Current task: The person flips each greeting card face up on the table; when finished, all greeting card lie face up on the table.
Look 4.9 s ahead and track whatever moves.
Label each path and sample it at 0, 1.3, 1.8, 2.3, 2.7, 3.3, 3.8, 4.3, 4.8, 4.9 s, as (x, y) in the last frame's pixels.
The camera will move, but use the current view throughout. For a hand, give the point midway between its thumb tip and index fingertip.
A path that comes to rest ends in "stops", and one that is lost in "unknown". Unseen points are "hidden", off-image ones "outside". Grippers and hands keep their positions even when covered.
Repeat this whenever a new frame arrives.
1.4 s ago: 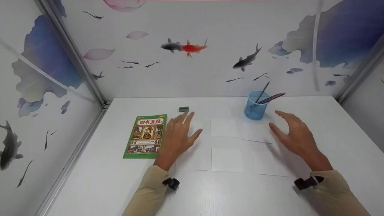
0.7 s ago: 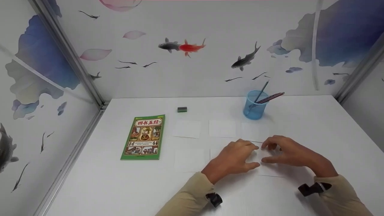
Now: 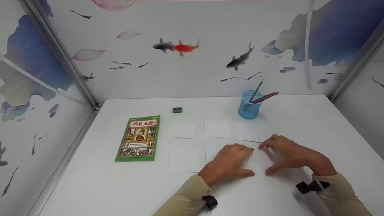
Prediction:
pink carnation greeting card: (262, 162) (267, 164) (258, 154) (257, 145) (257, 158) (264, 161) (259, 164) stops
left hand: (256, 161) (259, 166) (258, 153) (251, 141) (255, 148) (255, 160) (226, 153) (218, 158) stops
right hand: (264, 161) (265, 151) (258, 142) (263, 140) (259, 148) (264, 154) (251, 151) (228, 160) stops

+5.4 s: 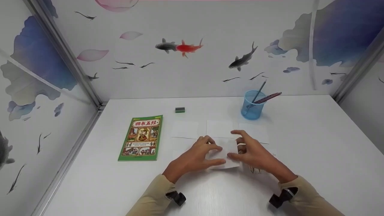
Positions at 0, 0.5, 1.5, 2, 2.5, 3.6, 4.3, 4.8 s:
plum blossom greeting card: (187, 160) (187, 160) (187, 160) (187, 160) (187, 160) (187, 160) (187, 160) (188, 145)
left hand: (226, 155) (224, 147) (221, 149) (220, 152) (200, 153) (191, 159) (189, 157) (183, 138)
right hand: (231, 144) (228, 143) (230, 152) (233, 156) (211, 155) (197, 162) (196, 161) (197, 134)

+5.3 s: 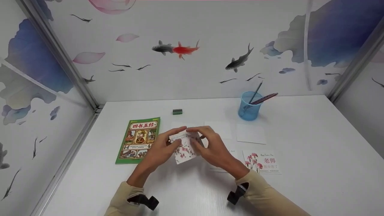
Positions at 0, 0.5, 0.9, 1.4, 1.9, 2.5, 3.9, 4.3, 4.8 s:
plum blossom greeting card: (185, 148) (184, 135) (185, 132) (182, 152) (183, 159) stops
red calligraphy card (老师您辛苦了): (251, 133) (251, 133) (251, 133) (251, 133) (251, 133) (251, 133) (251, 133) (252, 132) (239, 123)
left hand: (188, 134) (186, 137) (183, 132) (185, 143) (184, 152) (190, 149) (241, 142) (244, 142) (245, 123)
right hand: (191, 136) (200, 141) (199, 145) (192, 145) (191, 162) (195, 155) (254, 132) (258, 126) (248, 118)

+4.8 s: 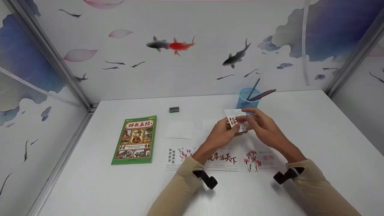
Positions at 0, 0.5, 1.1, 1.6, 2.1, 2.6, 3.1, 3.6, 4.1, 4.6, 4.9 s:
red calligraphy card (老师您辛苦了): (238, 121) (240, 121) (241, 131) (246, 125) (252, 129) stops
left hand: (243, 120) (240, 123) (238, 120) (238, 126) (248, 137) (246, 140) (212, 130) (208, 131) (210, 132) (212, 121) (206, 121)
right hand: (246, 115) (248, 118) (250, 117) (252, 126) (257, 129) (258, 129) (237, 126) (230, 134) (229, 126) (214, 125) (216, 124)

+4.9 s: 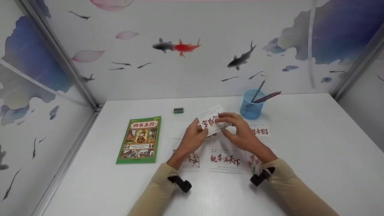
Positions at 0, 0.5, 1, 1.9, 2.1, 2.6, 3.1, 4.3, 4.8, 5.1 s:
red calligraphy card (师恩难忘): (213, 121) (219, 125) (221, 120) (223, 124) (222, 129) (222, 131) (222, 131) (227, 130) stops
left hand: (211, 122) (214, 124) (215, 121) (215, 131) (214, 135) (217, 140) (209, 132) (181, 132) stops
right hand: (220, 126) (225, 123) (228, 122) (231, 125) (230, 130) (229, 135) (230, 133) (195, 129) stops

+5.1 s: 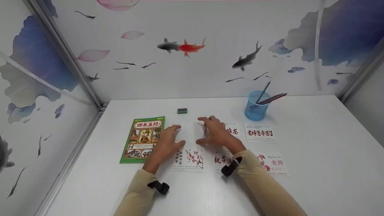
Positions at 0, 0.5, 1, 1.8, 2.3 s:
sunflower greeting card: (188, 131) (189, 127) (187, 123) (190, 116) (194, 122)
left hand: (186, 134) (190, 126) (187, 123) (183, 118) (187, 126)
right hand: (200, 130) (198, 115) (198, 117) (203, 111) (203, 124)

